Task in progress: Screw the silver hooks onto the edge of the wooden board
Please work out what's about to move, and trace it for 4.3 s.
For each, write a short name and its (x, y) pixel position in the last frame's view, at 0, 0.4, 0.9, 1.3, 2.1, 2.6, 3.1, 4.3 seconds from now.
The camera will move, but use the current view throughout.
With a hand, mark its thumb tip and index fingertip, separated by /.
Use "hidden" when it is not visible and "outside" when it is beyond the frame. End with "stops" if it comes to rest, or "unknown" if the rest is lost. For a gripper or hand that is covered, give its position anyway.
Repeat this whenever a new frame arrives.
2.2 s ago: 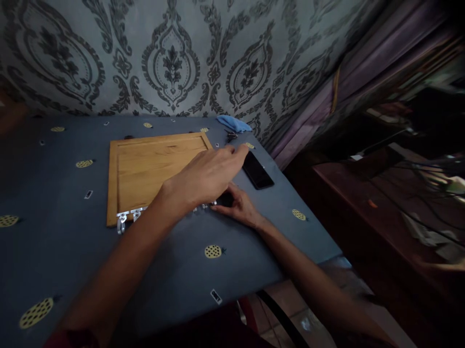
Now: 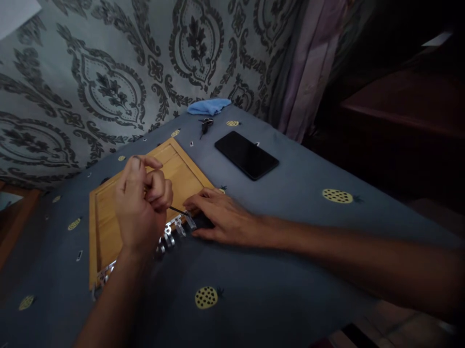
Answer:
left hand: (143, 151)/(158, 170) (157, 153)/(163, 176) (161, 154)/(177, 186) (153, 141)/(167, 163) (140, 145)/(157, 166) (171, 162)/(173, 187) (154, 147)/(169, 167) (150, 153)/(150, 177)

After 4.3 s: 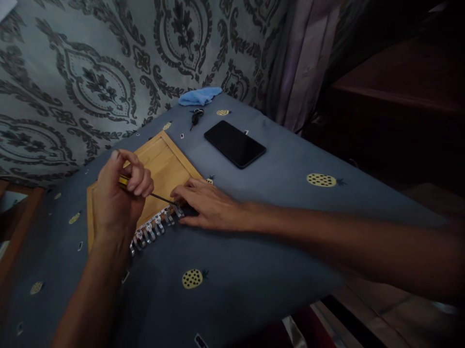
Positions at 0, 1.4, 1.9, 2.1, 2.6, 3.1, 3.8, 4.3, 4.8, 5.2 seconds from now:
yellow and black screwdriver: (139, 189) (153, 175) (153, 175) (153, 175) (153, 175) (158, 150) (171, 169) (174, 177) (171, 178) (169, 190)
left hand: (126, 144)/(130, 167) (123, 176)/(119, 170) (187, 219)/(177, 206) (185, 216)/(177, 206) (184, 216)/(178, 206) (182, 216)/(177, 207) (182, 216)/(177, 208) (188, 216)/(177, 206) (185, 215)/(180, 209) (182, 213)/(176, 208)
right hand: (178, 220)/(171, 201) (181, 219)/(172, 200) (187, 216)/(172, 200) (190, 212)/(173, 200) (160, 177)/(156, 171) (150, 156)/(147, 147) (155, 179)/(163, 172) (159, 186)/(165, 179) (161, 184)/(162, 178) (160, 200)/(148, 196)

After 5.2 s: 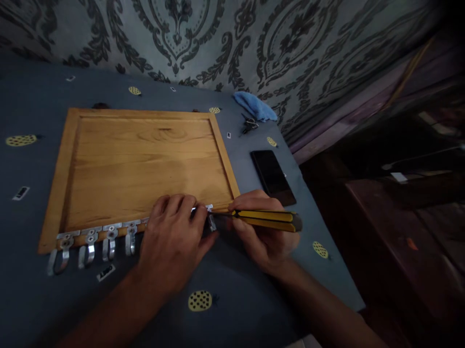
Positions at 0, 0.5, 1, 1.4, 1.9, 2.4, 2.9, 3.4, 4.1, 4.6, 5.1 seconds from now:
yellow and black screwdriver: (258, 218) (247, 197) (246, 206) (242, 207) (247, 202) (230, 193) (231, 193) (235, 191) (253, 197) (268, 201) (267, 209)
left hand: (210, 223)/(203, 213) (208, 224)/(203, 210) (208, 225)/(202, 212) (207, 226)/(201, 214) (266, 209)/(271, 217) (251, 201)/(250, 203) (252, 202)/(248, 199) (254, 196)/(262, 186) (377, 170)/(274, 205) (310, 167)/(296, 181) (308, 141)/(308, 174)
right hand: (229, 216)/(231, 211) (249, 204)/(228, 183) (229, 210)/(227, 208) (227, 209)/(226, 207) (232, 208)/(236, 218) (209, 235)/(203, 199) (210, 239)/(205, 202) (206, 236)/(205, 194) (206, 233)/(207, 205) (205, 232)/(206, 198) (206, 231)/(206, 198)

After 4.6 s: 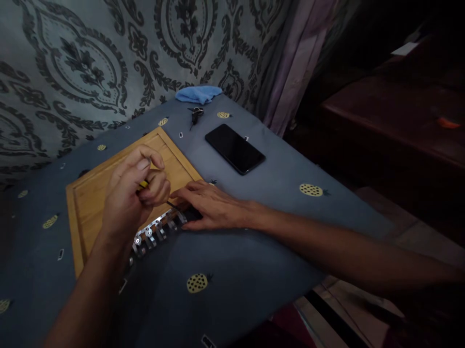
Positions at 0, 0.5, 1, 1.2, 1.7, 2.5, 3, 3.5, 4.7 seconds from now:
yellow and black screwdriver: (151, 190) (154, 195) (158, 191) (133, 192) (149, 199) (161, 202) (163, 196) (165, 189) (149, 202)
left hand: (156, 156)/(159, 168) (144, 143)/(155, 162) (159, 148)/(162, 168) (78, 141)/(103, 150) (133, 150)/(138, 165) (160, 164)/(164, 174) (180, 166)/(196, 177) (171, 169)/(183, 173) (150, 173)/(148, 175)
right hand: (180, 227)/(170, 201) (180, 226)/(169, 200) (180, 228)/(169, 200) (180, 227)/(169, 200) (180, 227)/(168, 201) (180, 227)/(170, 204) (180, 228)/(174, 210) (180, 227)/(171, 204) (181, 226)/(169, 203)

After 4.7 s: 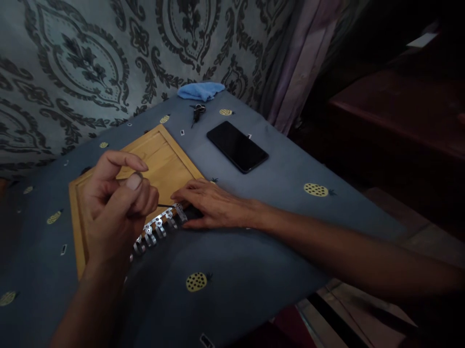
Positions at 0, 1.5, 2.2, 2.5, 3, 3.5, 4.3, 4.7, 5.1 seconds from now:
yellow and black screwdriver: (145, 199) (150, 193) (135, 191) (128, 189) (144, 203) (137, 202) (145, 196) (146, 192) (156, 186)
left hand: (147, 169)/(144, 172) (161, 161)/(153, 161) (170, 161)/(177, 168) (123, 147)/(116, 156) (155, 172)/(153, 176) (144, 171)/(141, 176) (141, 160)/(149, 157) (146, 204)/(150, 182) (187, 231)/(173, 211)
right hand: (181, 224)/(169, 201) (179, 225)/(170, 200) (179, 226)/(170, 202) (179, 227)/(169, 199) (182, 224)/(169, 200) (182, 224)/(170, 201) (156, 214)/(149, 198) (140, 201)/(142, 194) (147, 190)/(153, 179)

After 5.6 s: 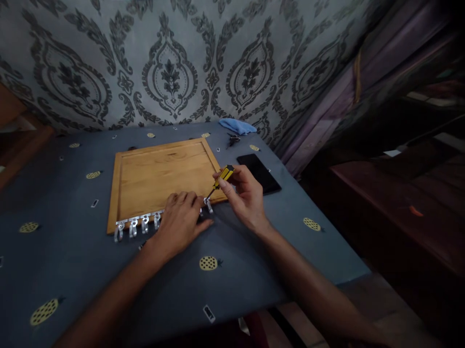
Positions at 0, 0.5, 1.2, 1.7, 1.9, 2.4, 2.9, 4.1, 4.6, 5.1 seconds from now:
left hand: (209, 219)/(203, 203) (209, 220)/(203, 204) (212, 211)/(202, 202) (213, 212)/(202, 203) (213, 212)/(202, 203) (213, 212)/(202, 203) (212, 211)/(202, 204) (213, 212)/(202, 203) (213, 216)/(201, 201) (201, 216)/(192, 206)
right hand: (218, 179)/(218, 175) (211, 181)/(221, 179) (216, 184)/(219, 179) (218, 183)/(225, 179) (217, 182)/(226, 179) (214, 184)/(224, 182) (212, 183)/(220, 179) (212, 186)/(218, 183) (211, 186)/(218, 184) (218, 181)/(223, 177)

